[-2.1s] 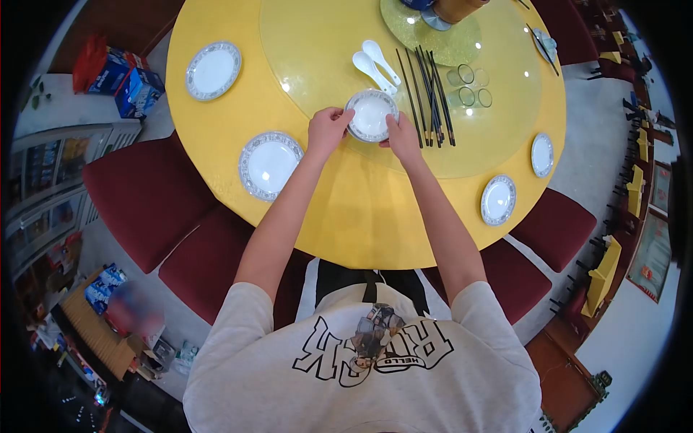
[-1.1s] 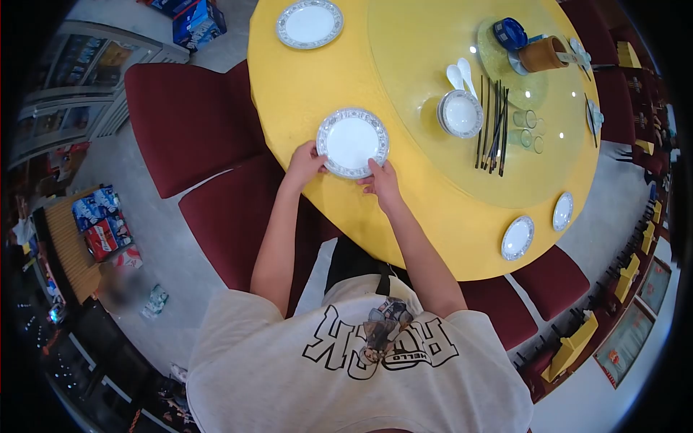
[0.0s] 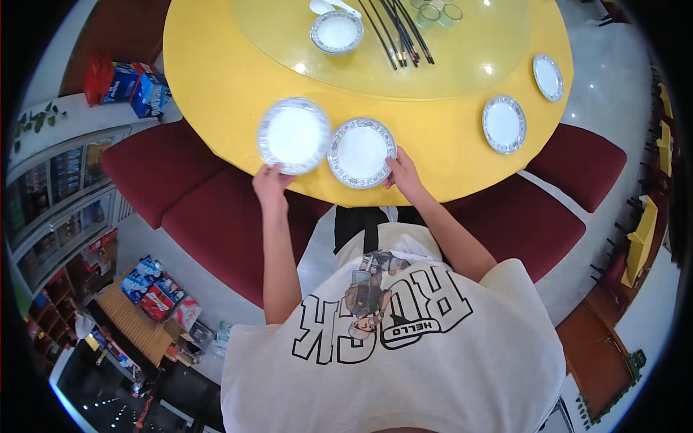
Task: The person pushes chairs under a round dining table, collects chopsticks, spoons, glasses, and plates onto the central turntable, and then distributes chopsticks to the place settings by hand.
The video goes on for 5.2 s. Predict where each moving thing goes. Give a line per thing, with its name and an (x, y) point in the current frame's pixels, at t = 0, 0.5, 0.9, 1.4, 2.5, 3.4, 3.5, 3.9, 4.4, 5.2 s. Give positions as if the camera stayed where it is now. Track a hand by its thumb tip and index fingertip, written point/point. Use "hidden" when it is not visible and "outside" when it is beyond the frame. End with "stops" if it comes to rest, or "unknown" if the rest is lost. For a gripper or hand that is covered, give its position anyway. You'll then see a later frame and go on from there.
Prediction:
white plate with patterned rim: (362, 153) (416, 163) (453, 167) (473, 140) (480, 124) hidden hidden hidden hidden hidden
white plate with patterned rim: (295, 135) (425, 166) (481, 168) (518, 142) (541, 132) (557, 137) (557, 136) (554, 131) (556, 89) (512, 31)
white plate with patterned rim: (548, 77) (548, 77) (548, 77) (548, 77) (517, 135) hidden hidden hidden hidden hidden
left hand: (278, 163)/(281, 159) (377, 168)/(379, 168) (439, 170)/(440, 164) (472, 144)/(471, 137) (482, 131)/(478, 122) (492, 126)/(478, 119) (489, 124)/(475, 116) (485, 123)/(472, 113) (480, 98)/(471, 90) (443, 59)/(433, 55)
right hand: (388, 160)/(383, 152) (447, 177)/(441, 170) (485, 181)/(476, 175) (547, 124)/(540, 125) (520, 151)/(515, 154) (518, 142)/(516, 155) (517, 143)/(516, 153) (517, 140)/(518, 140) (525, 112)/(524, 112) (492, 66)/(491, 68)

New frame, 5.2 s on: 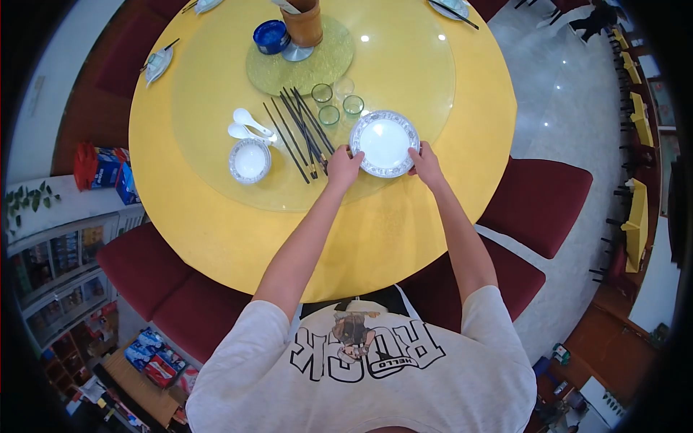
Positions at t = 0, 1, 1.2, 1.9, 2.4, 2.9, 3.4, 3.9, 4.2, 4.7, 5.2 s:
white plate with patterned rim: (384, 143) outside stops
round glass turntable: (312, 87) (308, 80) (318, 77) (359, 84) (370, 100) (375, 119) (384, 133) (378, 135) (376, 130) stops
left hand: (359, 155)/(351, 152) (287, 230)/(288, 228) (294, 237)/(295, 235) (340, 270)/(339, 265) (315, 265)/(310, 261) (314, 253)/(307, 247) (342, 307)/(341, 303) (345, 313)/(344, 309) (343, 312)/(342, 308) (341, 310)/(339, 306) (339, 323)/(338, 319)
right hand: (410, 148)/(413, 148) (423, 150)/(421, 153) (421, 164)/(419, 167) (472, 185)/(470, 187) (456, 218)/(454, 217) (466, 220)/(463, 218) (453, 247)/(455, 246) (462, 242)/(458, 242) (448, 246)/(445, 246) (446, 247)/(444, 247) (427, 266)/(424, 267)

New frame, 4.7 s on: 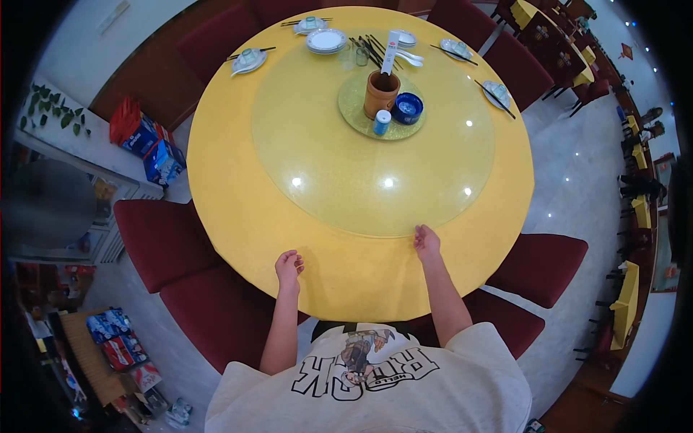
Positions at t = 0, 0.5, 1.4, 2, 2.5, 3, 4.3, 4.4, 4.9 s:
round glass turntable: (375, 124) (374, 126) (339, 86) stops
left hand: (295, 255)/(295, 252) (288, 264)/(289, 259) (481, 412)/(484, 411) (560, 382)/(561, 379) (589, 322)/(589, 321) (610, 213)/(609, 211) (561, 43)/(561, 43) (558, 37)/(558, 37) outside
right hand: (423, 224)/(420, 226) (399, 235)/(396, 237) outside (507, 416)/(508, 412) (584, 326)/(579, 328) (611, 220)/(609, 218) (557, 49)/(557, 50) (553, 43)/(553, 45) (509, 4)/(508, 6)

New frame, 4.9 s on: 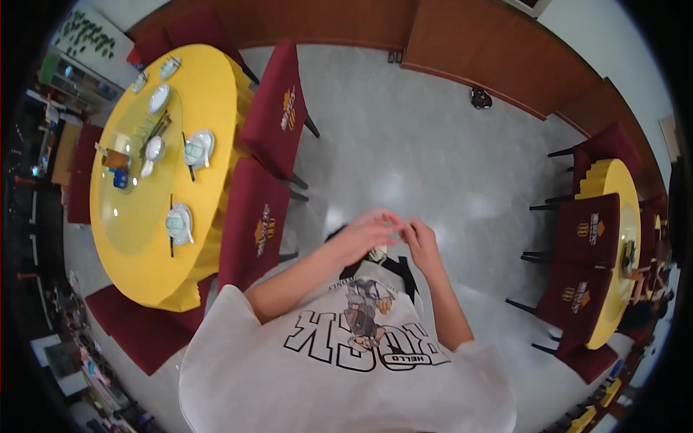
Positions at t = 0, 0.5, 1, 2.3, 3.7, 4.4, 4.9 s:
pair of black chopsticks: (137, 81) (137, 81) (137, 81) (137, 81) (164, 59) (166, 65) (173, 70)
pair of black chopsticks: (168, 66) (168, 66) (168, 66) (168, 66) (168, 66) (158, 81) (186, 81)
left hand: (392, 227)/(398, 223) (365, 68)/(369, 73) (350, 8)/(351, 9) (183, 56)/(179, 61) (167, 62)/(169, 58) (167, 67)/(167, 66) (171, 68)/(171, 69)
right hand: (405, 227)/(403, 226) (380, 94)/(383, 93) (362, 12)/(364, 14) (187, 26)/(190, 26) (145, 69)/(144, 71) (151, 64)/(151, 66) (183, 58)/(190, 58)

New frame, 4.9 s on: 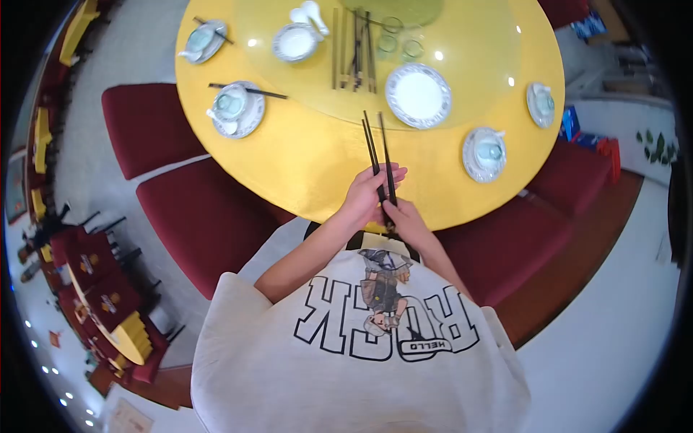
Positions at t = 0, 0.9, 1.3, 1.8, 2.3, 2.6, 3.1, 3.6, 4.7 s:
pair of black chopsticks: (376, 170) (348, 94) (364, 49) (363, 56) stops
pair of black chopsticks: (388, 162) (348, 94) (366, 47) (366, 56) stops
pair of black chopsticks: (248, 91) (248, 91) (248, 91) (248, 91) (250, 88) (285, 123) (314, 183) (351, 188) (363, 251)
pair of black chopsticks: (213, 30) (213, 30) (213, 30) (213, 30) (213, 30) (213, 30) (213, 30) (214, 29) (352, 275)
left hand: (383, 170)/(395, 167) (286, 165)/(298, 164) (257, 179)/(264, 173) (273, 98)/(274, 103) (274, 88)/(275, 93) (296, 156)/(300, 163) (263, 121)/(261, 114) (235, 40)/(237, 51) (322, 268)/(321, 265)
right hand: (383, 202)/(376, 210) (341, 111)/(336, 117) (356, 67)/(356, 71) (364, 80)/(371, 73) (377, 174)/(377, 170) (335, 157)/(325, 171) (310, 197)/(307, 203) (345, 208)/(340, 211) (373, 289)/(380, 268)

